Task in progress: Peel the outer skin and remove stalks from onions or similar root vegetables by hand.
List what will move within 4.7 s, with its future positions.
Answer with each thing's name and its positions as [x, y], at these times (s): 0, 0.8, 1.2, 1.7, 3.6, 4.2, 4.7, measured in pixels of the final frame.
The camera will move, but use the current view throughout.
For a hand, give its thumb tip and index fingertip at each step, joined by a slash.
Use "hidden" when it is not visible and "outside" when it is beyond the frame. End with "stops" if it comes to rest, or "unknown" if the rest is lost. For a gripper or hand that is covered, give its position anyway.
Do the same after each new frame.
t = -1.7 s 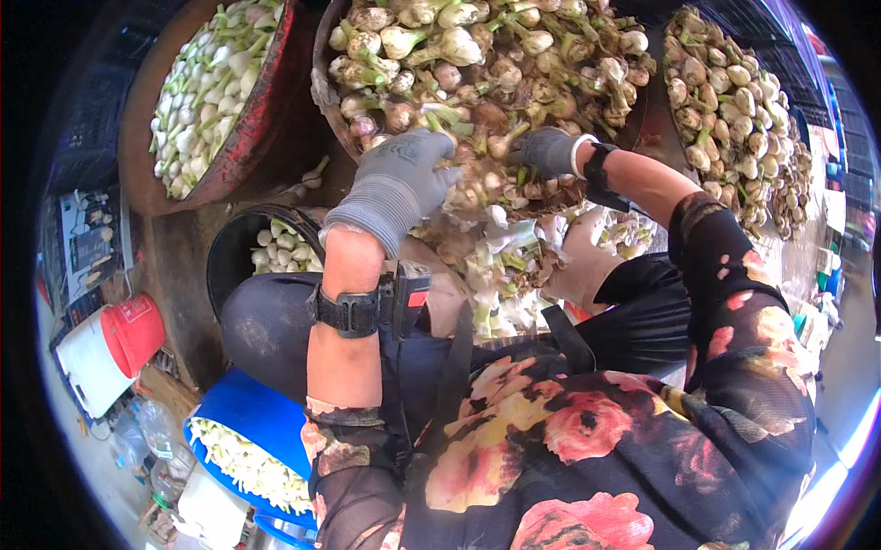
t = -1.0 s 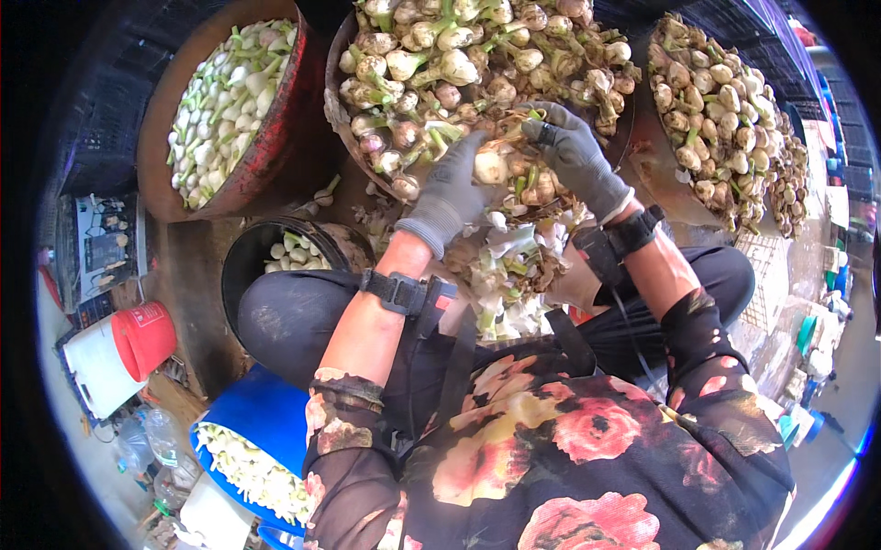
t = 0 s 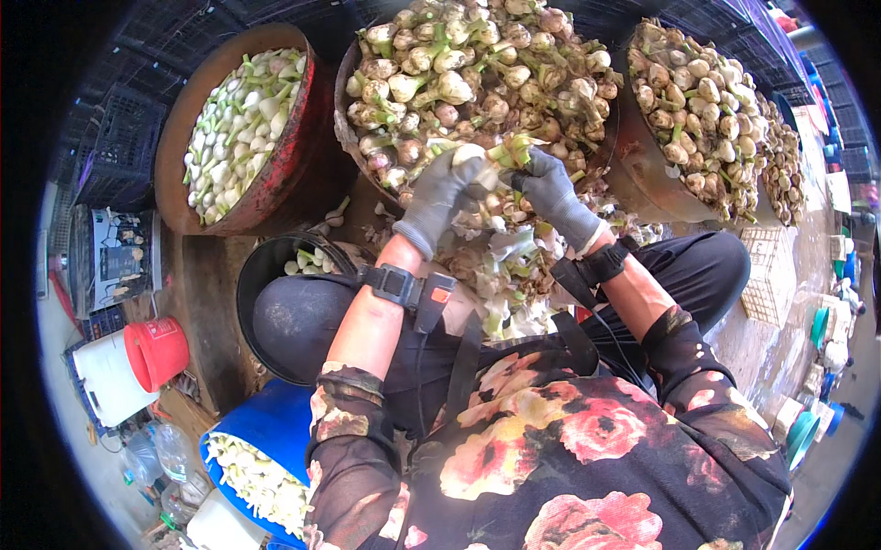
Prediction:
garlic bulb with green stalk: [475, 159] [505, 215] [353, 111] hidden hidden hidden hidden
garlic bulb with green stalk: hidden hidden hidden hidden [461, 163] [417, 149] hidden
left hand: [472, 152]/[480, 153] [506, 185]/[498, 185] [332, 112]/[326, 102] [399, 131]/[402, 124] [438, 137]/[459, 155] [387, 135]/[399, 127] [356, 118]/[383, 110]
right hand: [506, 173]/[496, 160] [553, 167]/[554, 160] [649, 199]/[656, 196] [517, 148]/[526, 148] [502, 190]/[493, 186] [561, 200]/[566, 187] [575, 181]/[561, 169]

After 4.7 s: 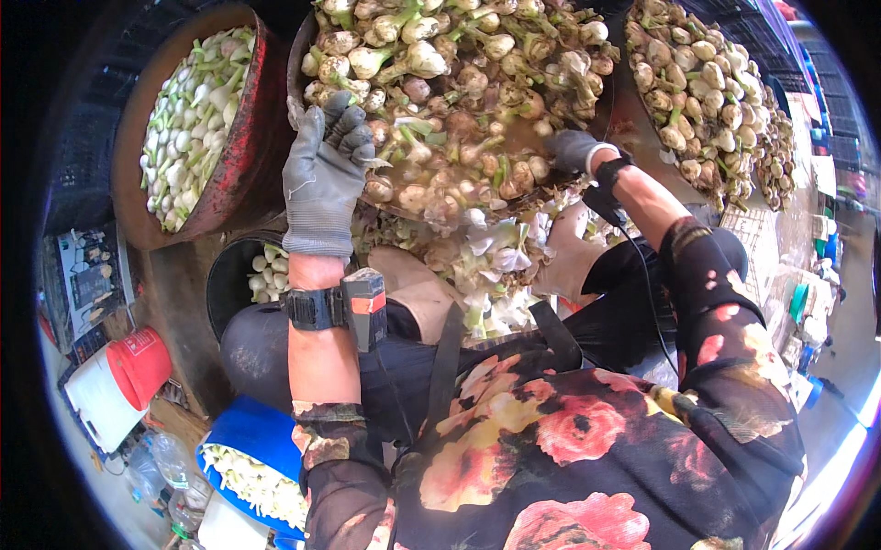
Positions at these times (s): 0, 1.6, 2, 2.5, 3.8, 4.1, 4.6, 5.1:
garlic bulb with green stalk: hidden [479, 162] [478, 160] [476, 167] [471, 174] [500, 200] [471, 167] [478, 184]
left hand: [305, 114]/[338, 99] [486, 177]/[477, 135] [487, 169]/[485, 142] [464, 154]/[482, 146] [470, 168]/[465, 154] [485, 188]/[488, 167] [458, 162]/[459, 139] [478, 182]/[478, 160]
right hand: [561, 161]/[545, 147] [498, 155]/[495, 160] [502, 160]/[494, 152] [495, 162]/[490, 158] [527, 163]/[516, 159] [551, 159]/[546, 157] [501, 198]/[526, 179] [513, 181]/[518, 176]

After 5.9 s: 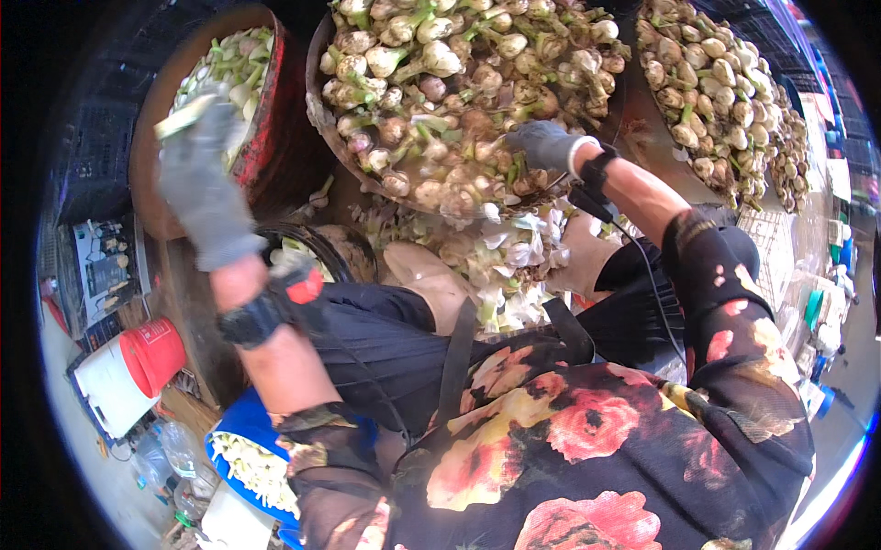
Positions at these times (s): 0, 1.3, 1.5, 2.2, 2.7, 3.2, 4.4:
garlic bulb with green stalk: hidden [477, 174] [482, 167] [460, 163] [304, 192] hidden hidden
left hand: [215, 103]/[219, 91] [497, 193]/[483, 155] [482, 176]/[487, 163] [450, 139]/[461, 143] [293, 176]/[311, 180] [366, 221]/[365, 195] [462, 164]/[470, 157]
right hand: [531, 159]/[513, 143] [495, 162]/[493, 162] [500, 162]/[494, 150] [504, 172]/[491, 157] [547, 215]/[534, 201] [530, 166]/[523, 156] [503, 167]/[493, 161]

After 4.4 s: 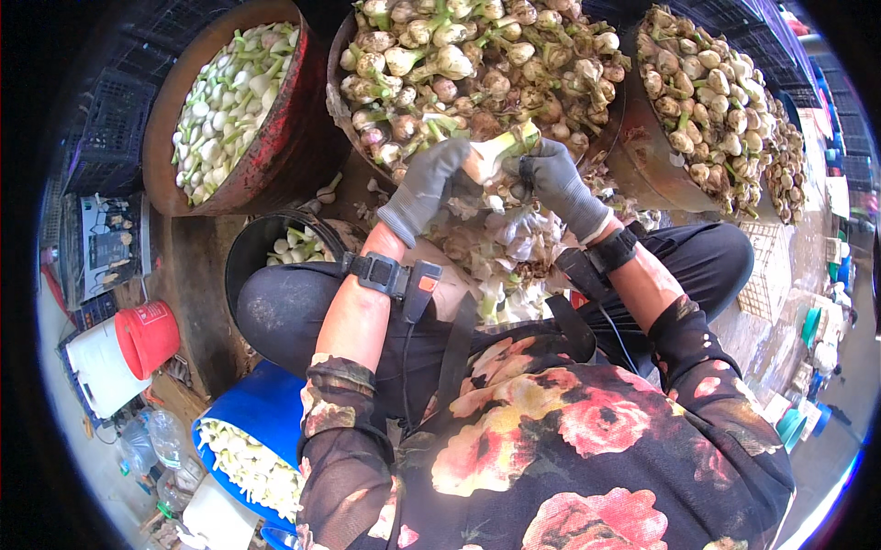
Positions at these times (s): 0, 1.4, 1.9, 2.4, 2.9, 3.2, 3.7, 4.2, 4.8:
garlic bulb with green stalk: [483, 159] [268, 250] hidden hidden hidden hidden hidden hidden hidden
garlic bulb with green stalk: hidden hidden hidden [481, 165] [472, 150] [468, 149] [475, 164] [505, 180] [526, 196]
left hand: [472, 149]/[479, 147] [265, 208]/[260, 188] [428, 183]/[426, 154] [491, 190]/[471, 131] [483, 164]/[464, 127] [453, 135]/[474, 134] [463, 138]/[445, 136] [492, 163]/[480, 159] [512, 190]/[514, 177]
right hand: [509, 160]/[500, 153] [564, 183]/[557, 174] [524, 175]/[519, 173] [500, 140]/[495, 143] [496, 148]/[491, 147] [495, 156]/[489, 142] [512, 168]/[499, 160] [537, 173]/[531, 165] [572, 143]/[566, 148]

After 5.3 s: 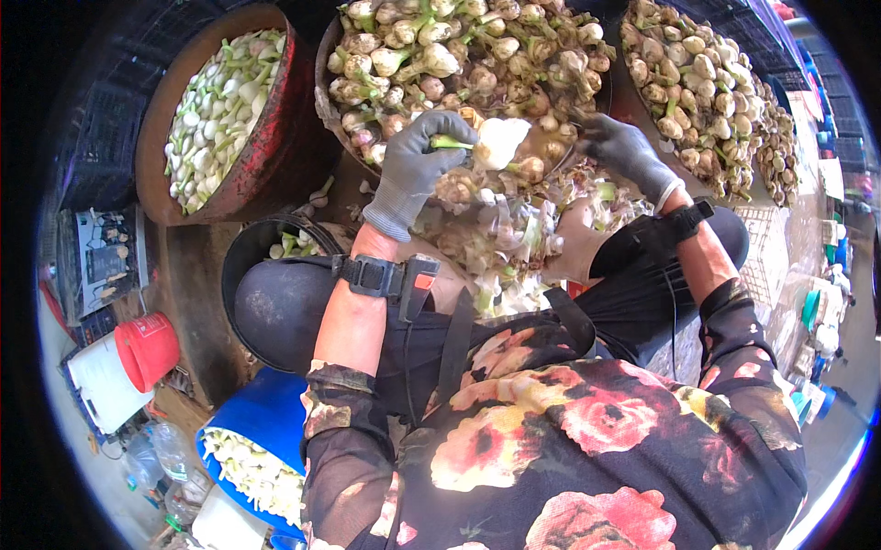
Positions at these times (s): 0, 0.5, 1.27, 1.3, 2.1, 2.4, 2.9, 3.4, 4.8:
garlic bulb with green stalk: [497, 143] [505, 124] [458, 157] [441, 140] hidden hidden hidden hidden hidden
garlic bulb with green stalk: hidden hidden hidden hidden hidden [514, 159] [473, 154] [457, 148] [227, 74]
left hand: [461, 154]/[467, 137] [470, 152]/[468, 144] [423, 157]/[428, 144] [408, 150]/[412, 137] [385, 112]/[382, 98] [460, 149]/[437, 110] [492, 178]/[466, 121] [426, 118]/[452, 123] [212, 112]/[237, 83]
right hand: [581, 148]/[583, 129] [554, 106]/[545, 103] [525, 146]/[517, 140] [541, 141]/[532, 136] [523, 169]/[518, 163] [518, 133]/[527, 142] [493, 136]/[490, 149] [493, 148]/[486, 141] [564, 229]/[561, 219]

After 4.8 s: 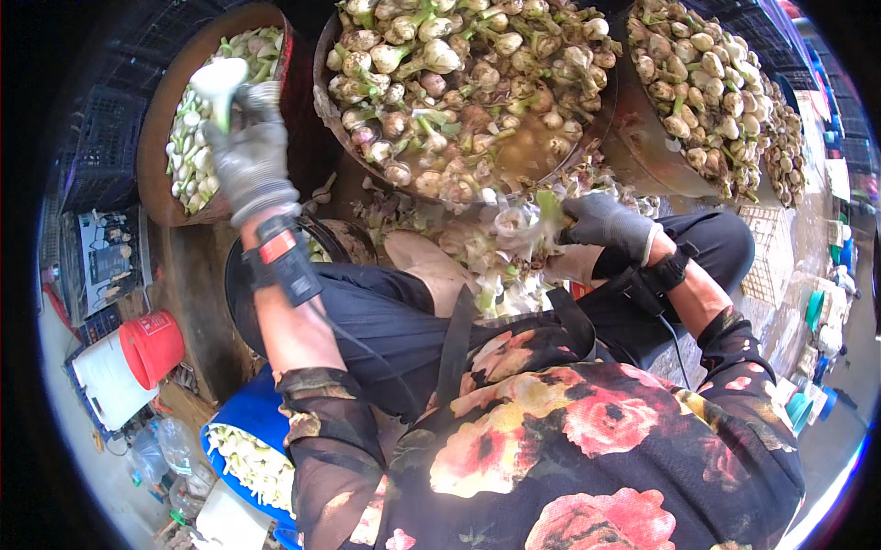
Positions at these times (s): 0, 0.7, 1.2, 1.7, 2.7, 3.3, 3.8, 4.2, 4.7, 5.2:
garlic bulb with green stalk: hidden [480, 137] [471, 149] [461, 146] [452, 134] [462, 152] [407, 139] hidden hidden hidden
garlic bulb with green stalk: hidden hidden hidden hidden hidden hidden hidden hidden [495, 163] [474, 155]
left hand: [207, 118]/[231, 87] [413, 113]/[403, 93] [489, 170]/[470, 124] [454, 131]/[469, 131] [461, 131]/[455, 124] [458, 137]/[446, 133] [376, 124]/[386, 102] [291, 174]/[285, 147] [429, 170]/[420, 133] [474, 172]/[469, 129]
right hand: [567, 230]/[564, 219] [499, 133]/[501, 132] [482, 132]/[484, 147] [488, 138]/[484, 140] [486, 145]/[479, 130] [504, 163]/[501, 149] [551, 225]/[553, 214] [519, 153]/[504, 147] [517, 148]/[515, 146] [488, 157]/[474, 146]

